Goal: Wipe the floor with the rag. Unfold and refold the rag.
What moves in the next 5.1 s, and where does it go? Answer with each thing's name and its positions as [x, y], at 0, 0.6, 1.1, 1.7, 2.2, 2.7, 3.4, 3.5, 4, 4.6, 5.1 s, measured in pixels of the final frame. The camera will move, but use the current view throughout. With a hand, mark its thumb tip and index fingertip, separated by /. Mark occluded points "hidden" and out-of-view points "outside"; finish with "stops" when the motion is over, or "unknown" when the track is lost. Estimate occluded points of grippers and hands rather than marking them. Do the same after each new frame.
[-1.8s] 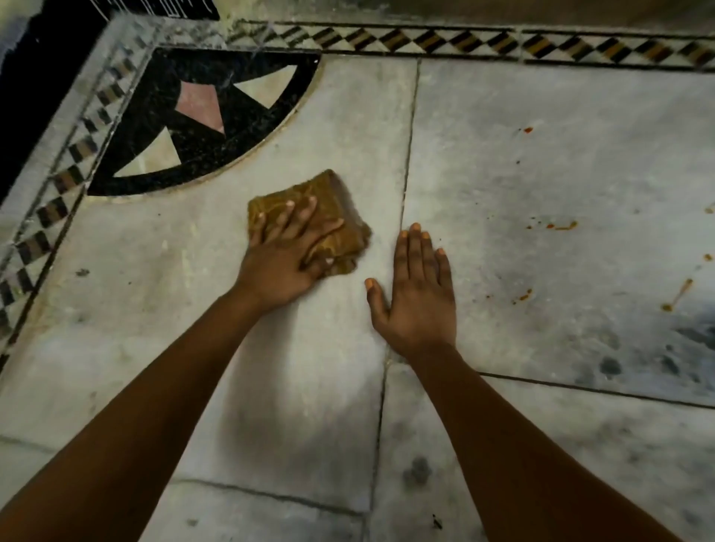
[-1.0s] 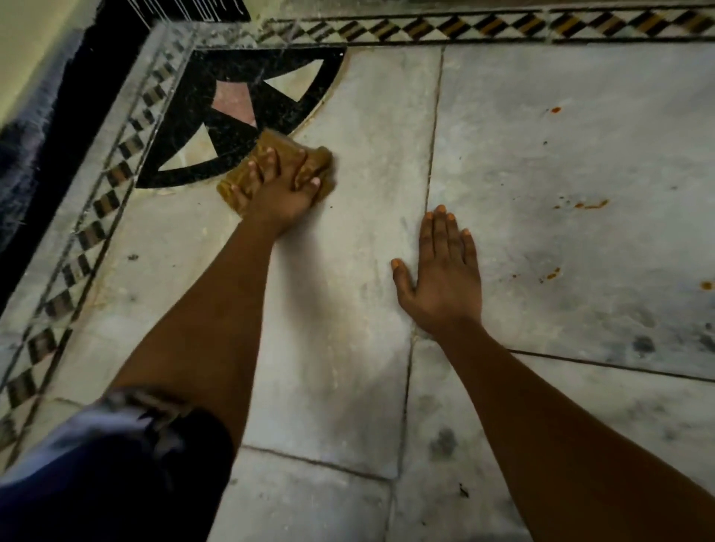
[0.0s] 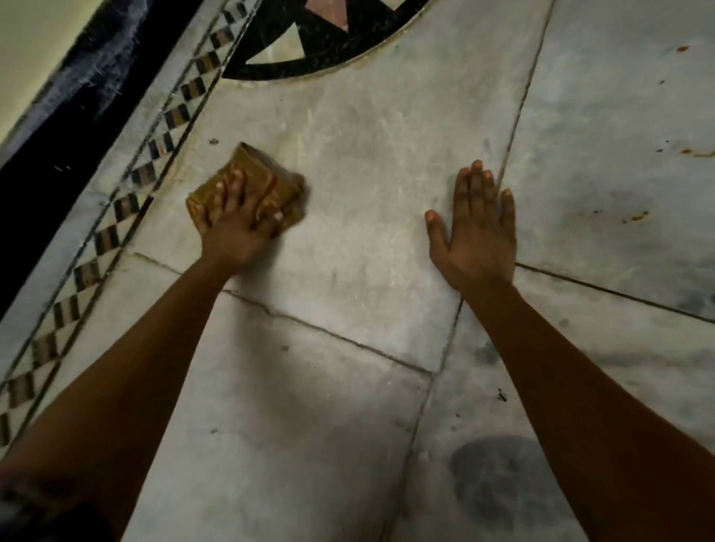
mustard-brown patterned rag: [246, 192] [267, 256] [261, 258] [592, 382] hidden hidden hidden hidden outside hidden outside
left hand: [282, 213]/[262, 175] [287, 296]/[289, 249] [278, 278]/[284, 246] [612, 330]/[630, 299] unknown
right hand: [432, 213]/[470, 170] [436, 212]/[473, 169] [429, 255]/[459, 207] outside unknown

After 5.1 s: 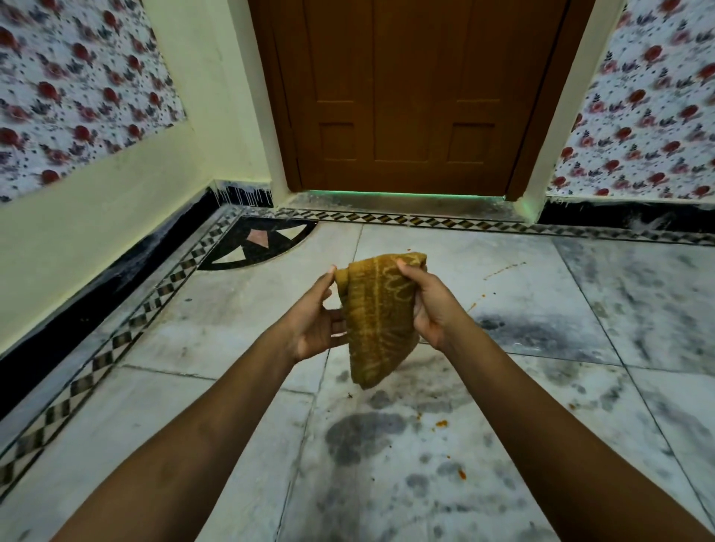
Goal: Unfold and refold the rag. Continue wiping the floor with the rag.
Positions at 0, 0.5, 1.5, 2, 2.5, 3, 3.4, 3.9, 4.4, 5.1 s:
mustard-brown patterned rag: [380, 316] [375, 337] [396, 322] [367, 329] [377, 275] [386, 267] [406, 272] [406, 271] [395, 263] [417, 258]
left hand: [341, 269]/[346, 287] [364, 320]/[363, 296] [397, 303]/[392, 303] [364, 316]/[363, 302] [375, 271]/[380, 256] [398, 264]/[393, 256] [436, 278]/[429, 265] [429, 280]/[425, 267] [420, 268]/[413, 256] [436, 267]/[428, 253]
right hand: [391, 263]/[383, 265] [393, 296]/[407, 269] [421, 273]/[417, 279] [459, 309]/[456, 313] [478, 302]/[498, 292] [494, 313]/[517, 306] stops

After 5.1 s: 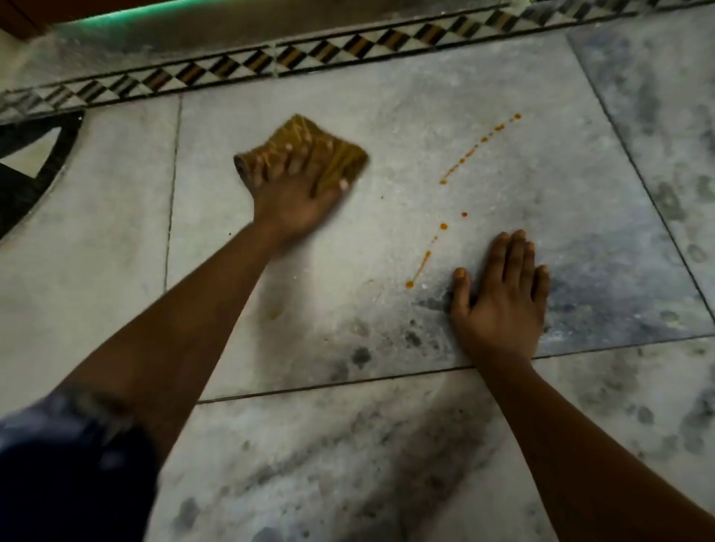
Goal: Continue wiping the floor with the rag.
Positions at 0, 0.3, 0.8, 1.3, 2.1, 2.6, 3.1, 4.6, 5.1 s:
mustard-brown patterned rag: [299, 165] [272, 168] [260, 171] [298, 186] [416, 164] [440, 166] [413, 178] [496, 145] [507, 127]
left hand: [343, 180]/[323, 144] [309, 170]/[284, 137] [299, 176]/[276, 141] [329, 196]/[323, 159] [448, 187]/[452, 155] [469, 192]/[476, 159] [429, 211]/[442, 176] [526, 180]/[533, 141] [541, 168]/[541, 129]
right hand: [462, 271]/[508, 234] [463, 271]/[508, 235] [462, 271]/[507, 235] [460, 272]/[506, 234] [510, 257]/[560, 220] stops

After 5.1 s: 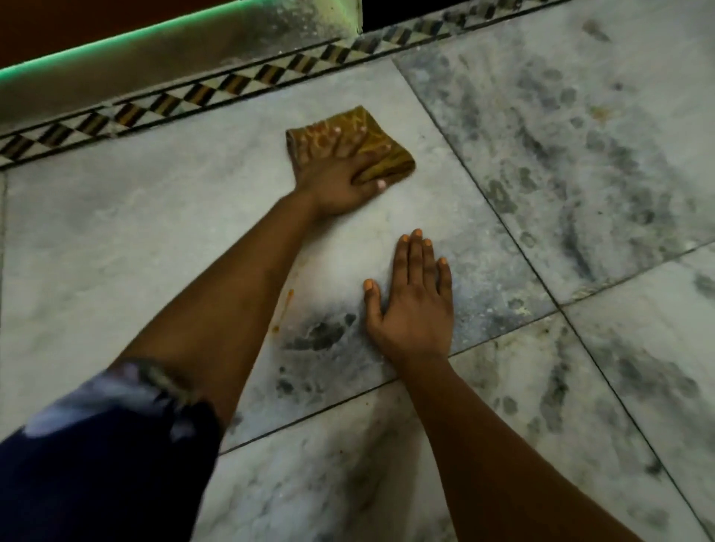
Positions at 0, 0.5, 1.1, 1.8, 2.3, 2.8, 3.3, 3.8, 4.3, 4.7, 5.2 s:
mustard-brown patterned rag: [349, 153] [320, 168] [288, 284] [225, 314] [200, 310] [150, 327] [136, 397] [151, 397] [142, 430] [57, 431] [78, 366]
left hand: [387, 186]/[383, 149] [344, 189]/[350, 156] [315, 310]/[322, 270] [273, 319]/[266, 272] [251, 308]/[236, 269] [204, 327]/[186, 284] [182, 409]/[179, 358] [201, 412]/[190, 360] [200, 419]/[166, 377] [120, 410]/[85, 371] [132, 352]/[104, 316]
right hand: [369, 279]/[407, 231] [369, 279]/[409, 233] [374, 278]/[410, 235] [333, 335]/[361, 284] [336, 334]/[363, 281] [334, 332]/[362, 281] [292, 360]/[314, 307] [279, 370]/[312, 311] stops

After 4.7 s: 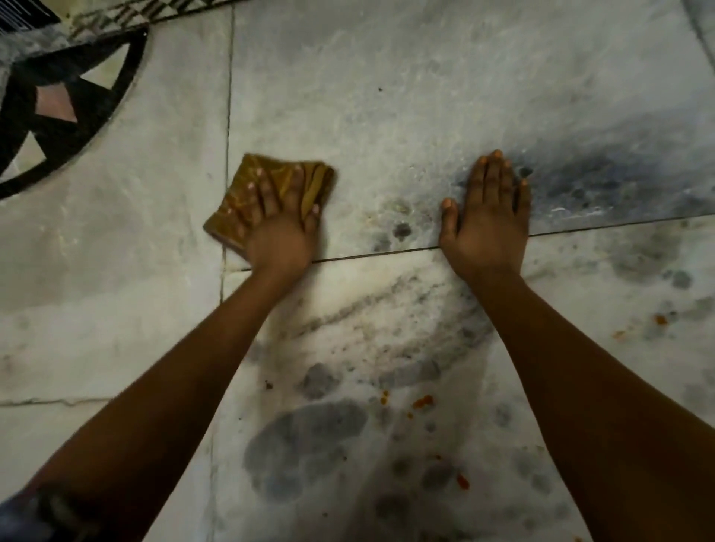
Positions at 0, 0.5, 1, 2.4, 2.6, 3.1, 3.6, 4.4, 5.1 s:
mustard-brown patterned rag: [270, 206] [284, 166] [299, 155] [294, 212] [260, 261] [144, 412] [337, 405] [319, 365] [382, 353]
left hand: [313, 204]/[292, 168] [325, 164]/[307, 131] [339, 154]/[321, 122] [282, 196]/[286, 179] [245, 234]/[260, 219] [109, 392]/[135, 364] [358, 399]/[354, 350] [372, 358]/[360, 314] [438, 367]/[423, 320]
right hand: [449, 198]/[488, 157] [450, 197]/[487, 156] [448, 199]/[486, 157] [466, 197]/[494, 161] [477, 267]/[508, 209] [492, 466]/[522, 385] [497, 487]/[518, 409] [488, 466]/[505, 396] [487, 465]/[502, 396]

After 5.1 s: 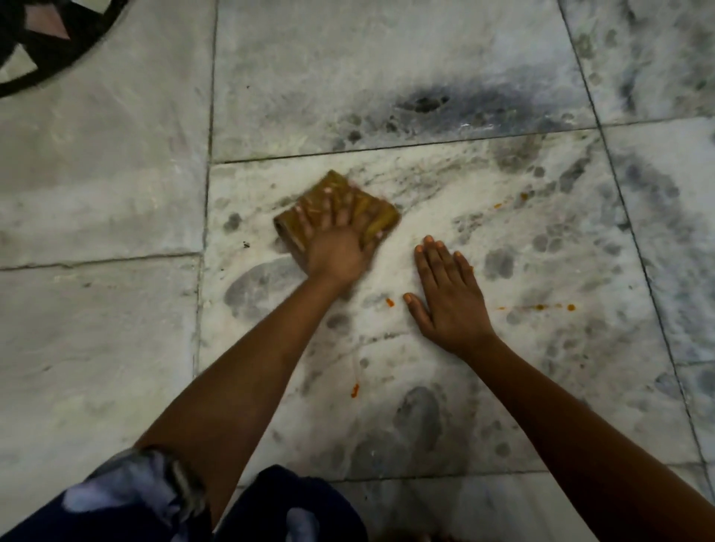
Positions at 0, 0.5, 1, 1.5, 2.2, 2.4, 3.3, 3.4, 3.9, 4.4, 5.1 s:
mustard-brown patterned rag: [336, 224] [330, 238] [262, 279] [255, 294] [300, 328] [313, 404] [293, 336] [313, 387] [327, 278] [352, 269] [386, 296]
left hand: [377, 231]/[368, 202] [369, 253]/[364, 219] [308, 285]/[297, 250] [301, 301]/[289, 264] [344, 352]/[345, 313] [341, 445]/[357, 403] [335, 366]/[337, 325] [344, 425]/[357, 381] [358, 303]/[366, 266] [390, 298]/[392, 256] [418, 340]/[426, 296]
right hand: [407, 292]/[420, 249] [408, 291]/[421, 251] [398, 321]/[420, 276] [401, 322]/[422, 277] [401, 324]/[422, 278] [401, 325]/[423, 278] [401, 322]/[422, 276] [402, 323]/[422, 277] [442, 339]/[463, 297] [488, 368]/[520, 322] [481, 368]/[503, 324]

